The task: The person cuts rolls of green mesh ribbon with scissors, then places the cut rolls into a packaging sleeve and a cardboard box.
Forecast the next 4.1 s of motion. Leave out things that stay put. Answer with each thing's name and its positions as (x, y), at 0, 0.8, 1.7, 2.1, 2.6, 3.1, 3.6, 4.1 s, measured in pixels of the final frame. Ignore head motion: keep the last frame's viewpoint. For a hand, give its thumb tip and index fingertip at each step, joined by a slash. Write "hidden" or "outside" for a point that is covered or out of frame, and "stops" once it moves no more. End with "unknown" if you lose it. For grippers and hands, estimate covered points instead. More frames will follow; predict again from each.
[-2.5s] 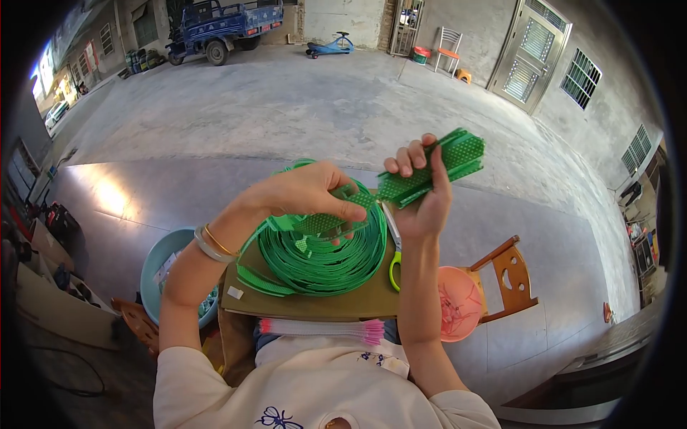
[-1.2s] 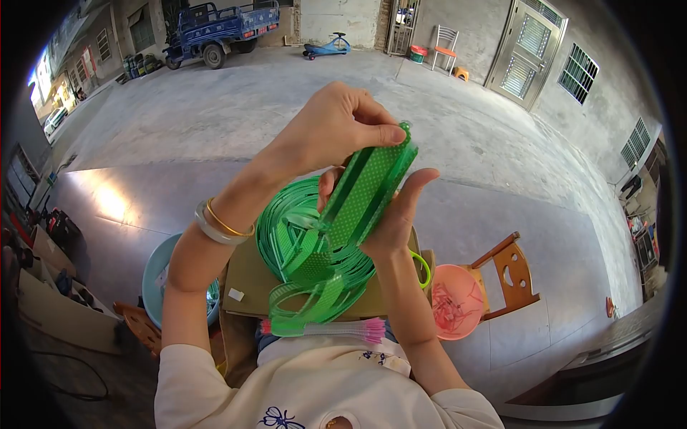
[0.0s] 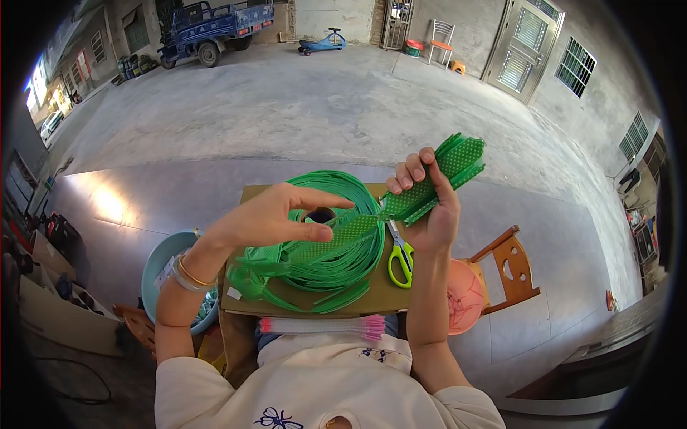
folded green mesh ribbon: (435, 180) (455, 187) (356, 214) (354, 222) (344, 223) (332, 207) (339, 244) (376, 217)
left hand: (334, 230)/(346, 202) (293, 267)/(300, 261) (358, 172)/(357, 168) (348, 186)/(356, 182) (340, 156)/(341, 149) (338, 170)/(328, 182) (329, 211)/(345, 184) (333, 254)/(353, 247)
right hand: (438, 163)/(433, 161) (461, 172)/(455, 170) (337, 226)/(324, 219) (340, 230)/(321, 229) (337, 236)/(321, 235) (348, 217)/(352, 182) (340, 229)/(325, 224) (383, 204)/(365, 200)

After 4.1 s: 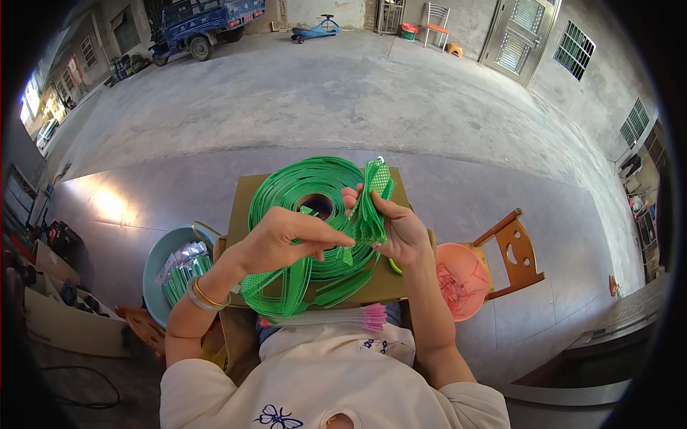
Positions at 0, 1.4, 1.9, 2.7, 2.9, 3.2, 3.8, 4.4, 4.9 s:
folded green mesh ribbon: (371, 204) (378, 199) (390, 200) (341, 227) (339, 223) (335, 220) (378, 200) (369, 204) (382, 217)
left hand: (326, 245)/(347, 237) (340, 234)/(338, 230) (348, 235)/(345, 225) (317, 203)/(326, 189) (318, 207)/(323, 189) (322, 205)/(324, 190) (335, 318)/(342, 310) (332, 313)/(333, 309) (302, 227)/(300, 232)
right hand: (378, 189)/(359, 186) (380, 192)/(364, 183) (384, 199)/(368, 190) (337, 231)/(324, 251) (334, 229)/(327, 246) (334, 228)/(332, 236) (376, 203)/(363, 217) (368, 208)/(354, 222) (383, 219)/(357, 223)

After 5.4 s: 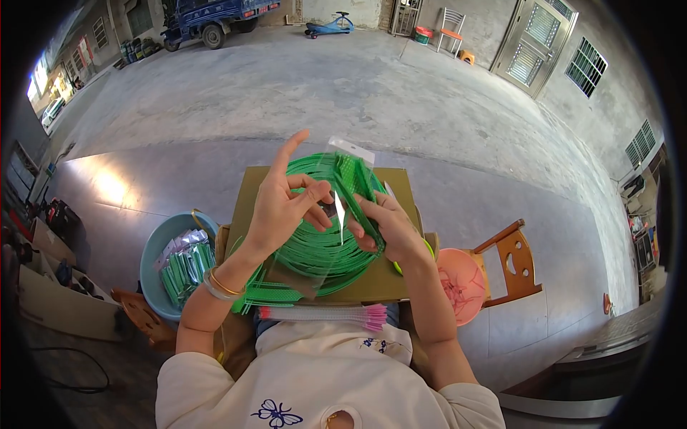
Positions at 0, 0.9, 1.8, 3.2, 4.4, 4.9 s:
folded green mesh ribbon: (359, 195) (332, 227) (345, 218) (316, 212) (300, 207) (324, 192)
clear plastic packaging sleeve: (333, 214) (298, 182) (333, 139) (302, 198) (293, 200) (324, 190)
left hand: (323, 185)/(326, 164) (308, 195)/(306, 173) (320, 217)/(337, 209) (324, 236)/(332, 215) (284, 173)/(286, 169) (299, 157)/(316, 169)
right hand: (358, 193)/(346, 206) (330, 234)/(327, 248) (332, 222)/(329, 236) (342, 241)/(336, 225) (319, 271)/(319, 223) (332, 225)/(330, 221)

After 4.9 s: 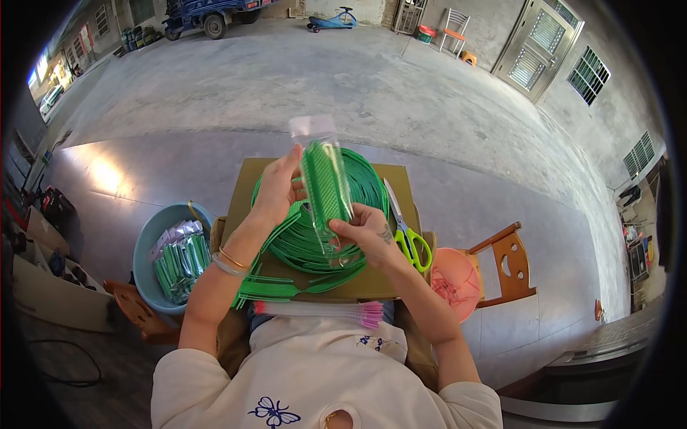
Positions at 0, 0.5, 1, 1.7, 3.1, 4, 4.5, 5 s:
folded green mesh ribbon: (325, 187) (334, 197) (322, 208) (332, 213) (336, 215) (342, 228) (345, 234) (343, 235)
clear plastic packaging sleeve: (325, 184) (334, 192) (321, 204) (333, 211) (337, 212) (342, 223) (344, 228) (343, 229)
left hand: (302, 150)/(318, 163) (342, 244)/(344, 255) (334, 251)/(341, 256) (336, 254)/(342, 258) (338, 259)/(344, 260) (334, 267)/(340, 258) (334, 271)/(329, 268) (335, 266)/(328, 272)
right hand: (332, 221)/(330, 216) (335, 230)/(337, 221) (346, 263)/(350, 256) (452, 253)/(456, 256) (457, 263)/(457, 256) (352, 266)/(354, 256) (360, 266)/(363, 268) (357, 269)/(362, 273)

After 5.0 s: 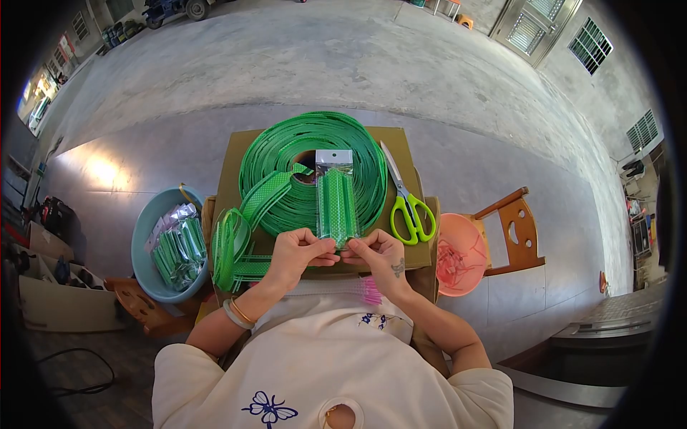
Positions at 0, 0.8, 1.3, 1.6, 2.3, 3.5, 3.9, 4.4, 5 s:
folded green mesh ribbon: (337, 205) (331, 203) (324, 174) (160, 176) (182, 237) hidden hidden hidden hidden
clear plastic packaging sleeve: (337, 198) (330, 198) (323, 163) (158, 172) (182, 233) hidden hidden hidden hidden
lime-handled scissors: (404, 196) (404, 196) (404, 196) (404, 196) (404, 196) (407, 193) (426, 189) (368, 215) (354, 216)
long green mesh ribbon strip: (231, 247) (231, 247) (231, 247) (231, 247) (232, 246) (254, 252) (263, 240) (254, 230) (259, 234)
left hand: (330, 240)/(323, 247) (330, 244)/(320, 249) (313, 225)/(316, 229) (173, 206)/(178, 210) (334, 270)/(324, 264) (237, 146)/(239, 150) (304, 124)/(296, 129) (277, 101)/(284, 114) (301, 149)/(306, 161)
right hand: (355, 242)/(360, 246) (353, 230)/(365, 225) (351, 217)/(363, 216) (410, 198)/(411, 195) (410, 205)/(416, 198) (408, 208)/(421, 194) (421, 195)/(426, 184) (412, 253)/(347, 227) (379, 251)/(340, 224)

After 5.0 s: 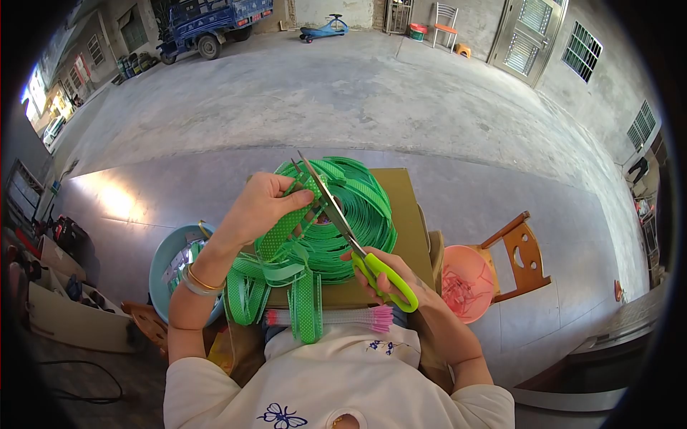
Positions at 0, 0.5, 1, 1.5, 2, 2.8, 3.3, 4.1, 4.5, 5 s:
lime-handled scissors: (357, 250) (358, 252) (410, 210) (432, 254) stops
long green mesh ribbon strip: (277, 266) (276, 267) (277, 264) (315, 242) (371, 247) (360, 206) (424, 176) (364, 183) (350, 186) (404, 161)
left hand: (311, 195)/(316, 204) (313, 197)/(316, 208) (316, 200)/(319, 209) (378, 162)/(388, 149) (382, 218)/(387, 212) (375, 170)/(379, 166) (364, 264)/(374, 248) (396, 151)/(387, 142) (375, 122)/(367, 130) (346, 248)/(358, 227)
right hand: (378, 278)/(347, 258) (364, 282)/(351, 264) (409, 229)/(416, 209) (387, 215)/(381, 193) (447, 115)/(435, 119) (382, 193)/(344, 180) (470, 121)/(449, 107) (418, 131)/(346, 132) (351, 147)/(318, 163) (416, 129)/(407, 123)

